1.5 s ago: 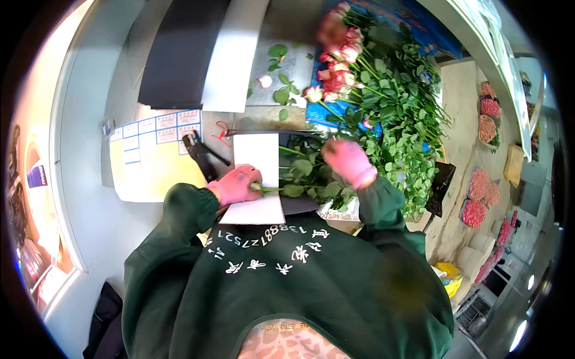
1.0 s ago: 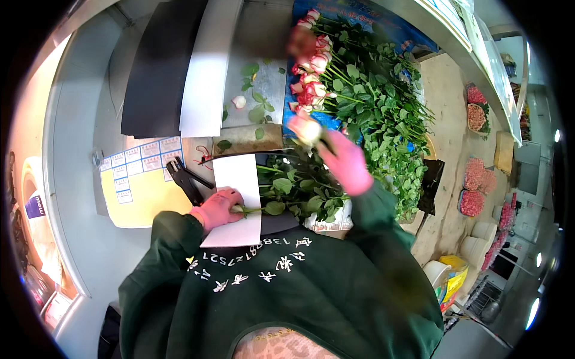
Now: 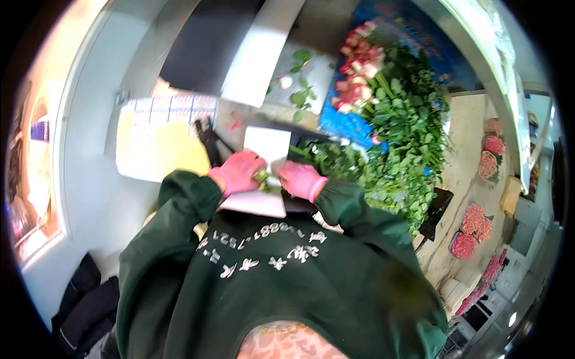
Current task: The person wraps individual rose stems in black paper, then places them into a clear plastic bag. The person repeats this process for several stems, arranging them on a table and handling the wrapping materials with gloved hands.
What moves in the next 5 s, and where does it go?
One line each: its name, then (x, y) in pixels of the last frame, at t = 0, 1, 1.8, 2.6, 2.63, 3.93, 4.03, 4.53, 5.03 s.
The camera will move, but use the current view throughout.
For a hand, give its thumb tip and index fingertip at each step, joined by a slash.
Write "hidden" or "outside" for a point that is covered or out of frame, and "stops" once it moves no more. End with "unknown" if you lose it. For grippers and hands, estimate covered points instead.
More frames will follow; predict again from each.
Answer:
pair of red and white roses: hidden (403, 79) (456, 149) (265, 151) (264, 152) (269, 161) (262, 162) (263, 159) (267, 160)
red and white rose: hidden hidden hidden hidden hidden (380, 66) (375, 59) (310, 160) (267, 135)
left hand: (255, 185)/(263, 167) (256, 185)/(262, 167) (258, 185)/(261, 168) (262, 171)/(253, 148) (262, 171)/(253, 148) (265, 164)/(276, 144) (261, 165)/(270, 145) stops
right hand: (282, 181)/(280, 174) (410, 94)/(414, 88) (432, 155)/(471, 141) (274, 165)/(280, 145) (274, 165)/(279, 144) (388, 79)/(392, 77) (392, 80)/(397, 78) (341, 173)/(343, 155) (281, 142)/(282, 137)

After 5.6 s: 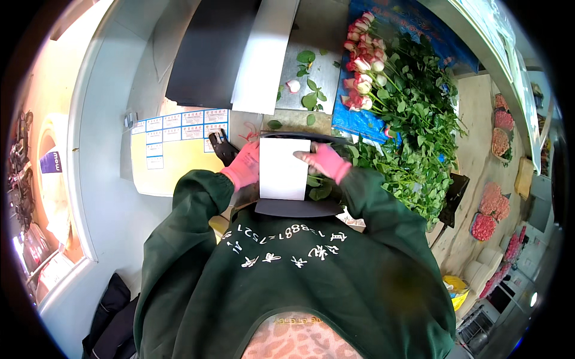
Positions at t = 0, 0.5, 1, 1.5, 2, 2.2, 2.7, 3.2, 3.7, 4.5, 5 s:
white paper strip: (284, 169) (283, 166) (284, 190) hidden hidden hidden hidden hidden hidden hidden hidden
black wrapping paper: (298, 205) (298, 205) (295, 171) (298, 177) (298, 171) (298, 152) (302, 174) (298, 169) (303, 168) (305, 174) (313, 171)
black plier stapler: (223, 147) (223, 147) (223, 147) (223, 147) (223, 147) (223, 147) (293, 134) (349, 174) (344, 172) (256, 177) (327, 240)
left hand: (268, 165)/(276, 151) (289, 180)/(298, 168) (253, 203)/(268, 193) (280, 175)/(279, 165) (292, 198)/(306, 181) (293, 196)/(298, 169) (294, 196)/(306, 175) (291, 195)/(306, 175) (297, 194)/(312, 176) (291, 162)/(302, 168) (282, 174)/(280, 168)
right hand: (293, 158)/(298, 158) (300, 145)/(300, 131) (289, 173)/(277, 153) (295, 165)/(293, 155) (290, 170)/(279, 152) (233, 169)/(234, 144) (297, 171)/(288, 124) (362, 187)/(358, 171) (357, 187)/(362, 177) (248, 170)/(252, 172) (318, 239)/(318, 239)

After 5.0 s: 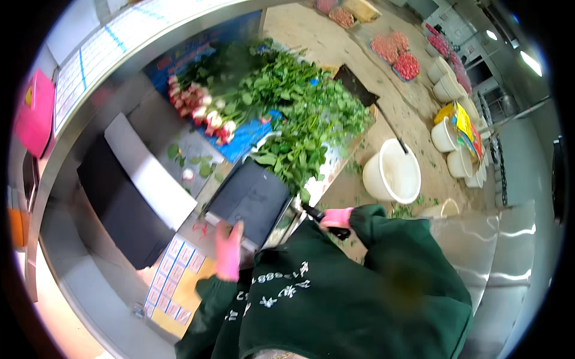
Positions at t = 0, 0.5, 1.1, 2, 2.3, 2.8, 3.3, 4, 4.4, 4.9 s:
black wrapping paper: (250, 201) (301, 160) (306, 161) (324, 157) (313, 148) (286, 150) stops
bunch of leafy roses: (295, 157) (345, 116) (332, 129) (349, 125) (342, 119) (321, 120) (321, 120) (320, 121) (319, 119) (331, 119)
black plier stapler: (325, 221) hidden hidden (327, 134) (312, 124) (355, 145) (349, 151) (335, 153) (330, 155) (297, 235)
left hand: (238, 225)/(235, 225) (278, 191)/(264, 191) (298, 146)/(292, 147) (320, 149)/(314, 148) (324, 152)/(318, 149) (308, 153)/(309, 156) (308, 158)/(305, 161) (305, 155)/(306, 158) (305, 154)/(306, 159) (257, 268)/(257, 262)
right hand: (319, 228)/(320, 228) (359, 155)/(356, 154) (311, 132)/(307, 129) (334, 120)/(320, 121) (320, 119)/(310, 115) (360, 149)/(360, 148) (351, 154)/(356, 155) (345, 159)/(335, 156) (333, 159)/(330, 155) (310, 237)/(290, 227)

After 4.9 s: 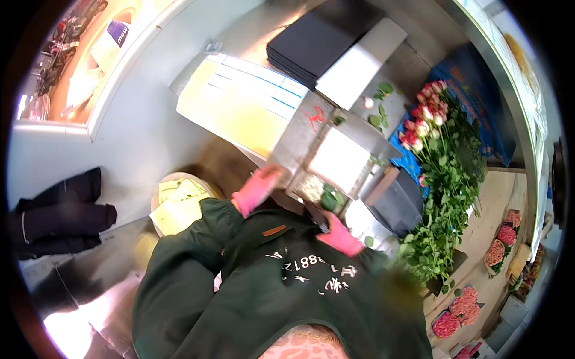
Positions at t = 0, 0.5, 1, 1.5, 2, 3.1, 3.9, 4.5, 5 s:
black wrapping paper: (397, 202) (397, 202) (397, 202) (397, 202) (397, 202) (376, 170) (385, 193) (382, 183) (381, 183)
bunch of leafy roses: (429, 244) (429, 244) (429, 244) (429, 244) (429, 244) (415, 243) (426, 240) (418, 227) (418, 224)
black plier stapler: (319, 220) (303, 122) stops
blue-edged white label: hidden (283, 109) (286, 111) (285, 107) (449, 193) (413, 205) (401, 206) (399, 196) (396, 196)
long-handled stem cutter blade: hidden hidden hidden hidden hidden (418, 275) (497, 335) (491, 318) (485, 305)
left hand: (287, 176)/(292, 176) (254, 127)/(260, 113) (255, 127)/(262, 112) (252, 128)/(260, 114) (257, 112)/(263, 100) (431, 259)/(441, 243) (436, 274)/(443, 261) (436, 266)/(436, 262) (435, 264)/(436, 261)
right hand: (317, 234)/(325, 212) (276, 121)/(282, 111) (276, 115)/(284, 114) (280, 109)/(290, 110) (433, 210)/(436, 206) (377, 311)/(378, 309) (510, 333)/(510, 332) unknown

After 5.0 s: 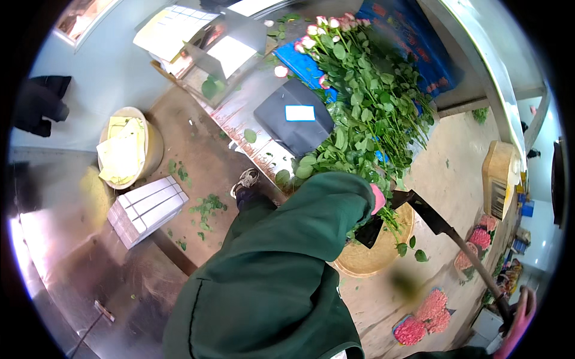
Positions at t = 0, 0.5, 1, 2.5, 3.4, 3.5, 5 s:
black wrapping paper: (296, 118) (276, 110) (284, 110) hidden (264, 110) (265, 110) (305, 210)
bunch of leafy roses: (341, 162) (336, 158) (359, 160) (341, 156) (324, 169) (326, 169) (403, 224)
blue-edged white label: (300, 113) (284, 108) (289, 110) hidden (267, 108) (267, 109) hidden
long-handled stem cutter blade: (454, 235) (352, 243) (367, 252) stops
yellow rubber band: hidden hidden hidden (402, 199) (363, 232) (365, 232) hidden
left hand: (367, 210)/(369, 207) (366, 197)/(367, 192) (377, 216)/(386, 204) (359, 194)/(393, 179) (336, 226)/(353, 217) (334, 231)/(352, 224) (358, 217)/(395, 229)
right hand: (512, 306)/(519, 293) (289, 291)/(294, 292) (502, 197)/(502, 190) (391, 231)/(392, 216) (372, 199)/(367, 208) (388, 198)/(380, 212) (363, 225)/(350, 206)

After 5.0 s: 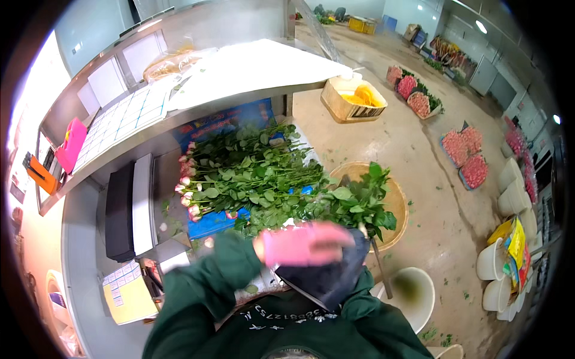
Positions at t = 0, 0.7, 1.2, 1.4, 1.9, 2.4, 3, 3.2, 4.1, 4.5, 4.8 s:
black wrapping paper: (325, 272) (392, 287) (393, 265) (388, 272) (393, 275) (394, 282) (356, 246) (383, 276) (396, 329) hidden hidden
bunch of leafy roses: (359, 211) (364, 166) (319, 146) (313, 137) (328, 145) (333, 145) (383, 180) (425, 208) (416, 313) (420, 317) hidden
blue-edged white label: hidden hidden (415, 247) (412, 252) (416, 258) (419, 266) hidden hidden hidden hidden hidden
yellow rubber band: hidden (324, 52) (281, 83) (274, 72) (294, 81) (291, 68) (412, 67) hidden hidden hidden hidden
clear plastic sleeve: hidden hidden (276, 61) (290, 51) (295, 51) (286, 31) (361, 222) (402, 240) (405, 321) hidden hidden
left hand: (334, 258)/(352, 235) (248, 87)/(247, 85) (258, 77)/(254, 79) (265, 80)/(256, 78) (268, 71)/(262, 77) (254, 9)/(255, 2) (346, 337)/(374, 334) (361, 296)/(378, 260) (390, 324)/(388, 320) (379, 326)/(371, 322) (278, 343)/(278, 337)
right hand: (350, 238)/(334, 241) (383, 224)/(378, 198) (351, 182)/(352, 150) (349, 184)/(347, 156) (356, 189)/(366, 160) (362, 193)/(365, 154) (353, 199)/(353, 192) (376, 274)/(374, 270) (423, 319)/(424, 320) (361, 306)/(349, 303) (249, 332)/(241, 328)

